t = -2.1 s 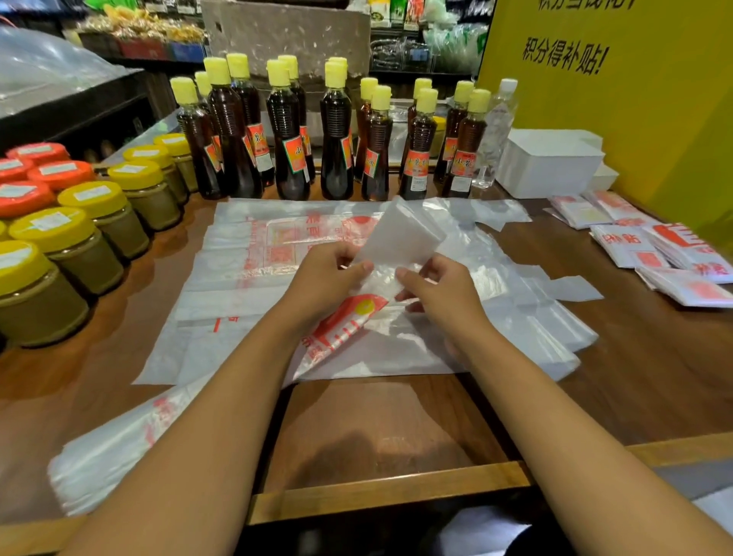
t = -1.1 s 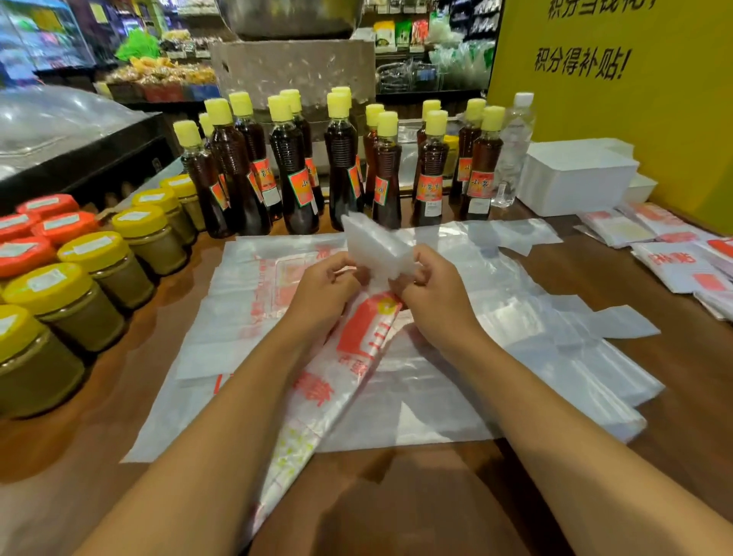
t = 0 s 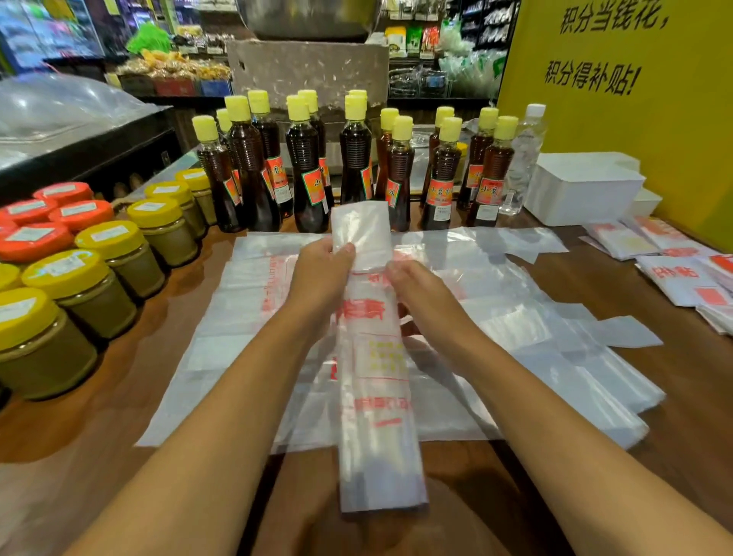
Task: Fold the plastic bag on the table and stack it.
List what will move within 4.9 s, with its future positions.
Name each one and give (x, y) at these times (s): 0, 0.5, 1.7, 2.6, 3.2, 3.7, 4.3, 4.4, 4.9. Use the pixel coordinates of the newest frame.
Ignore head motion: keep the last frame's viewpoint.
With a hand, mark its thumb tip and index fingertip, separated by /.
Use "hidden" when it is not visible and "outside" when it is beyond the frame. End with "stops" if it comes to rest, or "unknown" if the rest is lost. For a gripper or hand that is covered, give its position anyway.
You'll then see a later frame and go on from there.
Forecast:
white plastic bag with red print: (373, 344) (405, 360) (382, 353) (395, 302) (404, 287) (421, 312) (413, 287) (408, 283) (401, 282)
left hand: (352, 242)/(365, 247) (386, 276)/(401, 272) (374, 285)/(380, 287) (385, 281)/(397, 273) (388, 272)/(401, 261) (377, 289)/(407, 283) (408, 287)/(405, 315) (402, 287)/(410, 298) (403, 299)/(411, 301)
right hand: (390, 262)/(377, 273) (399, 270)/(394, 266) (405, 276)/(396, 287) (411, 286)/(402, 286) (421, 273)/(409, 268) (435, 274)/(421, 276) (419, 270)/(431, 237) (420, 268)/(424, 248) (413, 276)/(411, 285)

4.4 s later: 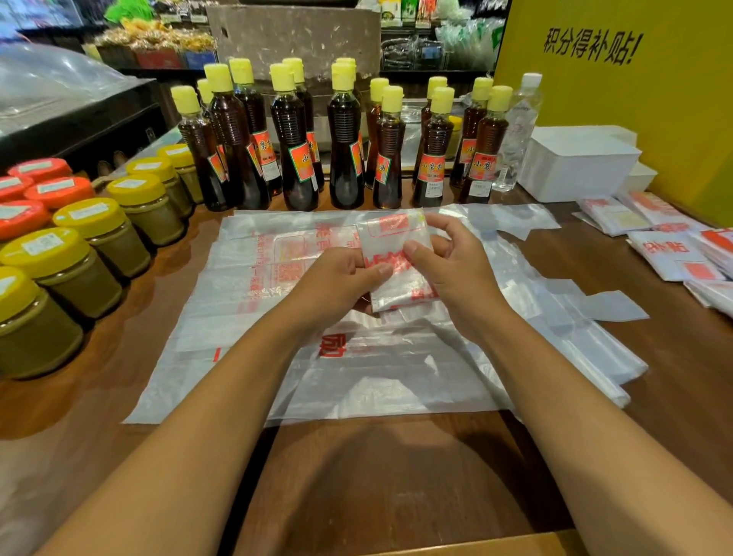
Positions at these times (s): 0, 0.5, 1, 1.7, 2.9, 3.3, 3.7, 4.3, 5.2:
white plastic bag with red print: (395, 259) (389, 259) (391, 287) (394, 312) (381, 319) (386, 324) (386, 327) (408, 333) (540, 302)
left hand: (389, 263)/(397, 275) (390, 276)/(399, 278) (377, 278)/(356, 232) (394, 310)/(380, 270) (371, 309)/(365, 271) (375, 324)/(374, 283) (378, 328)/(375, 289) (382, 335)/(363, 292) (394, 310)/(394, 273)
right hand: (407, 244)/(412, 224) (401, 252)/(399, 261) (396, 277)/(408, 260) (402, 304)/(388, 271) (389, 310)/(379, 275) (389, 312)/(383, 278) (389, 316)/(380, 282) (403, 299)/(408, 289) (563, 272)/(551, 265)

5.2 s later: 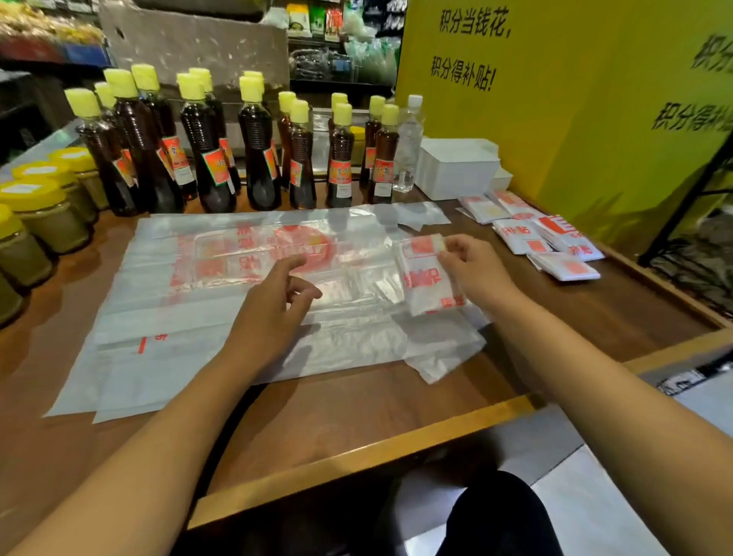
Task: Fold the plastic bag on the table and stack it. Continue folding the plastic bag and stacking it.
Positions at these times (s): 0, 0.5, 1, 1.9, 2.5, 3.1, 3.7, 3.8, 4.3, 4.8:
white plastic bag with red print: (427, 275) (510, 308) (522, 281) (568, 285) (581, 285) stops
white plastic bag with red print: (275, 258) (275, 258) (275, 258) (275, 258) (275, 258) (293, 270) (291, 271) (290, 271) (288, 274) (295, 280)
left hand: (311, 289)/(310, 259) (508, 324)/(499, 291) (525, 323)/(500, 291) (512, 325)/(501, 298) (470, 242)/(486, 231) (350, 323)/(341, 282) (325, 315)/(316, 284) (322, 313)/(316, 287) (310, 295)/(312, 305) (325, 311)/(325, 315)
right hand: (440, 249)/(432, 246) (517, 293)/(517, 273) (525, 285)/(515, 278) (579, 290)/(570, 278) (491, 280)/(484, 260) (364, 303)/(371, 269) (383, 290)/(377, 286) (390, 281)/(386, 277) (401, 261)/(400, 246) (376, 284)/(369, 284)

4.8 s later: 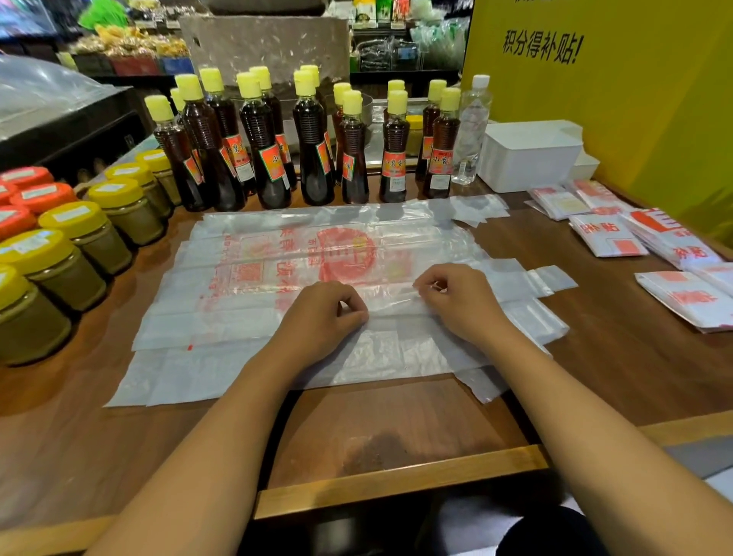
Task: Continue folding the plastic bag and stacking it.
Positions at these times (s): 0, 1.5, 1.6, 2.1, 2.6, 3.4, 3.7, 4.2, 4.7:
white plastic bag with red print: (340, 277) (345, 283) (342, 284) (334, 296) (335, 298) (336, 302) (337, 302) (342, 299) (339, 295)
left hand: (365, 313)/(365, 317) (297, 315)/(294, 324) (269, 321)/(269, 325) (251, 315)/(226, 331) (247, 316)/(236, 309) (279, 333)/(281, 294) (281, 334)/(277, 296) (275, 340)/(285, 299) (294, 342)/(282, 300)
right hand: (422, 286)/(414, 285) (433, 299)/(432, 310) (438, 302)/(436, 311) (429, 292)/(440, 298) (422, 286)/(426, 273) (289, 340)/(290, 300) (383, 314)/(389, 278) (329, 271)/(325, 244) (311, 248)/(309, 243)

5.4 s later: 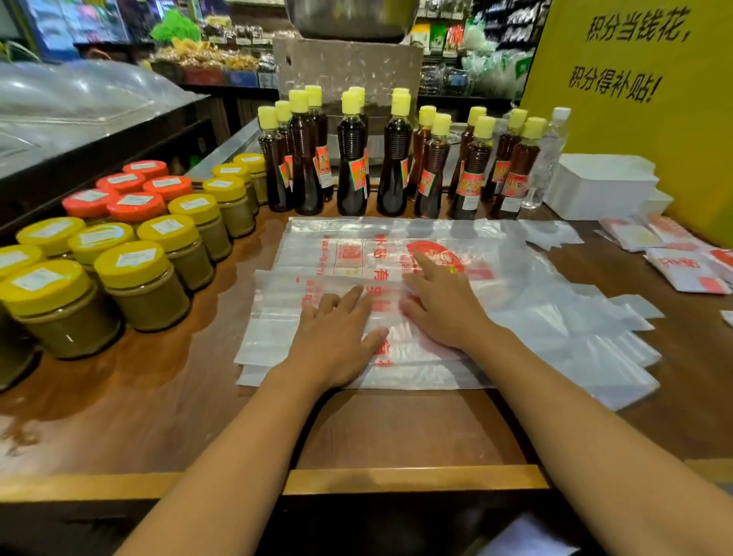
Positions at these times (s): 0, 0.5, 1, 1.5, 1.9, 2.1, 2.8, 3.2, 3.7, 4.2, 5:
white plastic bag with red print: (407, 321) (415, 327) (411, 320) (432, 322) (432, 326) (417, 329) (412, 321) (412, 321) (418, 333) (431, 334) (430, 331)
left hand: (384, 326)/(372, 290) (375, 322)/(365, 294) (397, 307)/(388, 276) (391, 309)/(368, 276) (390, 306)/(385, 277) (355, 296)/(342, 276) (395, 312)/(374, 266) (371, 292)/(377, 278) (372, 346)/(386, 315) (395, 349)/(381, 321) (346, 325)/(321, 293)
right hand: (402, 299)/(404, 277) (404, 322)/(396, 290) (405, 321)/(399, 289) (503, 302)/(532, 283) (400, 308)/(399, 277) (450, 302)/(455, 276) (413, 305)/(429, 285) (438, 304)/(438, 291) (451, 345)/(424, 319) (485, 343)/(462, 319) (514, 322)/(518, 294)

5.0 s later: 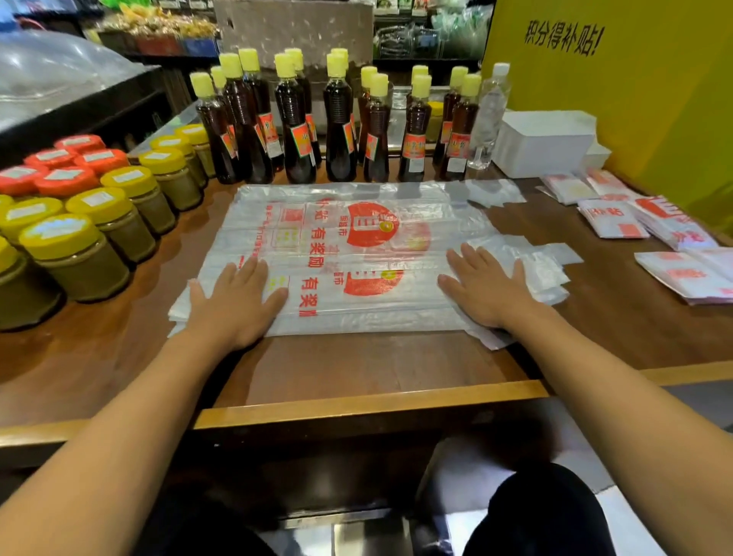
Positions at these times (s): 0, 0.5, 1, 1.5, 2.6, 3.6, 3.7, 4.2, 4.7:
white plastic bag with red print: (366, 287) (347, 290) (337, 289) (320, 286) (309, 290) (289, 295) (289, 294) (285, 294) (294, 296)
left hand: (283, 285)/(262, 258) (268, 282)/(260, 258) (273, 278)/(259, 240) (368, 289)/(363, 269) (369, 282)/(364, 269) (377, 292)/(377, 269) (377, 292)/(376, 270) (376, 295)/(370, 280) (373, 302)/(388, 273)
right hand: (442, 274)/(450, 248) (351, 283)/(353, 261) (350, 285)/(356, 267) (412, 279)/(409, 259) (443, 231)/(422, 243) (431, 268)/(434, 265) (430, 270)/(436, 279) (408, 262)/(421, 268) (430, 260)/(436, 257)

